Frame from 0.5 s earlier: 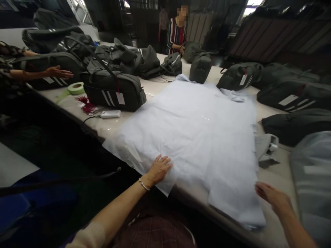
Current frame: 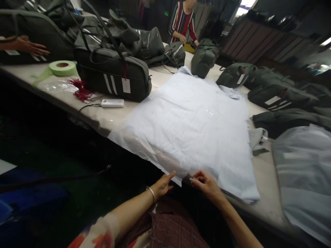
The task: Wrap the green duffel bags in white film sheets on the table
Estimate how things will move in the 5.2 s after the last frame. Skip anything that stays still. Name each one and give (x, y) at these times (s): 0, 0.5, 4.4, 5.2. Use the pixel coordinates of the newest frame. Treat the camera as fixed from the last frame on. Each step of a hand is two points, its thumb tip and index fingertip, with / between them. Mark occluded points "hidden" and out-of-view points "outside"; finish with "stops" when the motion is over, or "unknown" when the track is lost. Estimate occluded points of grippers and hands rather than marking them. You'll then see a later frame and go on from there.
green duffel bag with white stripes and tag: (114, 73) (114, 73) outside hidden
white film sheet: (189, 127) (187, 129) (194, 109) (194, 109)
left hand: (174, 173)/(175, 172) (178, 180)/(178, 179) unknown
right hand: (192, 180)/(195, 178) (183, 182)/(186, 182) (202, 112)/(196, 113) unknown

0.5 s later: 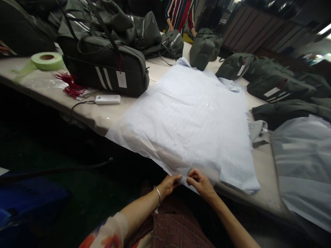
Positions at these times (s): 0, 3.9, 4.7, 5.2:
green duffel bag with white stripes and tag: (106, 67) outside hidden hidden
white film sheet: (189, 124) (175, 92) stops
right hand: (187, 178)/(190, 178) (205, 106)/(198, 107) unknown

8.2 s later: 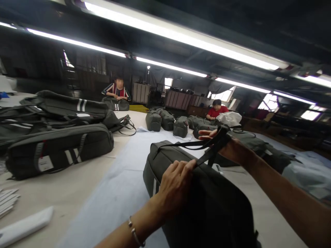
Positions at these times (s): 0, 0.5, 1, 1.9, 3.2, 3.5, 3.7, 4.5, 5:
green duffel bag with white stripes and tag: (202, 196) (191, 215) (183, 214) (180, 216) (177, 205) (181, 202) (175, 169) (164, 165) (164, 167)
left hand: (190, 176)/(197, 164) (198, 198)/(196, 202) (172, 158)/(169, 163) (165, 176)/(162, 160) (153, 171)/(151, 165) (146, 173)/(141, 167) (142, 146)/(134, 145) (141, 153)/(134, 153) unknown
right hand: (217, 134)/(209, 137) (223, 208)/(221, 195) (189, 222)/(191, 224) (193, 169)/(197, 168) unknown

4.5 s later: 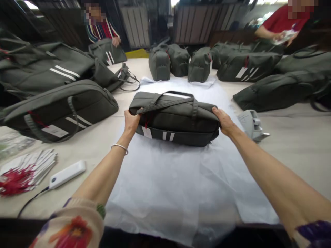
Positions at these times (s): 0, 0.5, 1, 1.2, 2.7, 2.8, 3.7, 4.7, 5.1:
green duffel bag with white stripes and tag: (175, 120) (177, 122) (179, 128) (177, 128) (173, 138) stops
white film sheet: (176, 165) (176, 165) (176, 165) (176, 165) (177, 98) (179, 93) (175, 101) (171, 115) (170, 116)
right hand: (213, 107)/(210, 110) (216, 108)/(213, 112) (210, 101)/(216, 90) (181, 110)/(179, 97) (204, 82)/(208, 81) (205, 78)/(207, 79) (206, 115)/(197, 112) (211, 133)/(206, 132) (215, 131)/(205, 127)

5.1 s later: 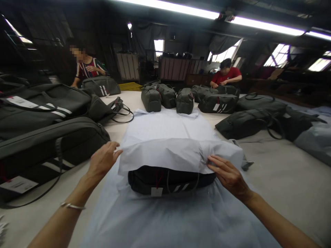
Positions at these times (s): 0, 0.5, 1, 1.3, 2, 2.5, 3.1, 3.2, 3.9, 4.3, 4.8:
white film sheet: (173, 155) (177, 208) (185, 230) (186, 240) outside (192, 223) (186, 164) (187, 161) (183, 170) (170, 160) (178, 158)
left hand: (122, 147)/(120, 146) (200, 168)/(210, 161) (198, 164)/(208, 159) (201, 164)/(210, 159) (200, 165)/(209, 159) (199, 170)/(210, 164) (193, 155)/(201, 151) (194, 159)/(200, 158) (105, 246)/(127, 214) (105, 136)/(104, 141) (207, 157)/(205, 142)
right hand: (217, 169)/(207, 165) (234, 195)/(228, 186) outside outside outside (280, 235)/(275, 224) (208, 136)/(210, 136) (207, 137)/(209, 136) (206, 138)/(207, 136) (205, 136)/(206, 135) (203, 135)/(204, 135)

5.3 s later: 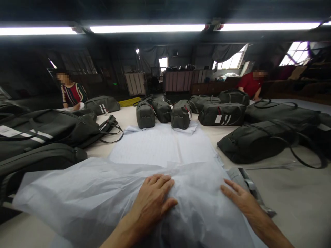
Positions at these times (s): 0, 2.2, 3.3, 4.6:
white film sheet: (150, 200) (164, 208) (152, 190) (36, 247)
left hand: (176, 201)/(175, 183) (175, 175)/(172, 176) (165, 173)/(167, 155) (19, 197)/(41, 193)
right hand: (221, 183)/(222, 178) (224, 187)/(230, 189) (176, 181)/(168, 175) (52, 228)/(60, 215)

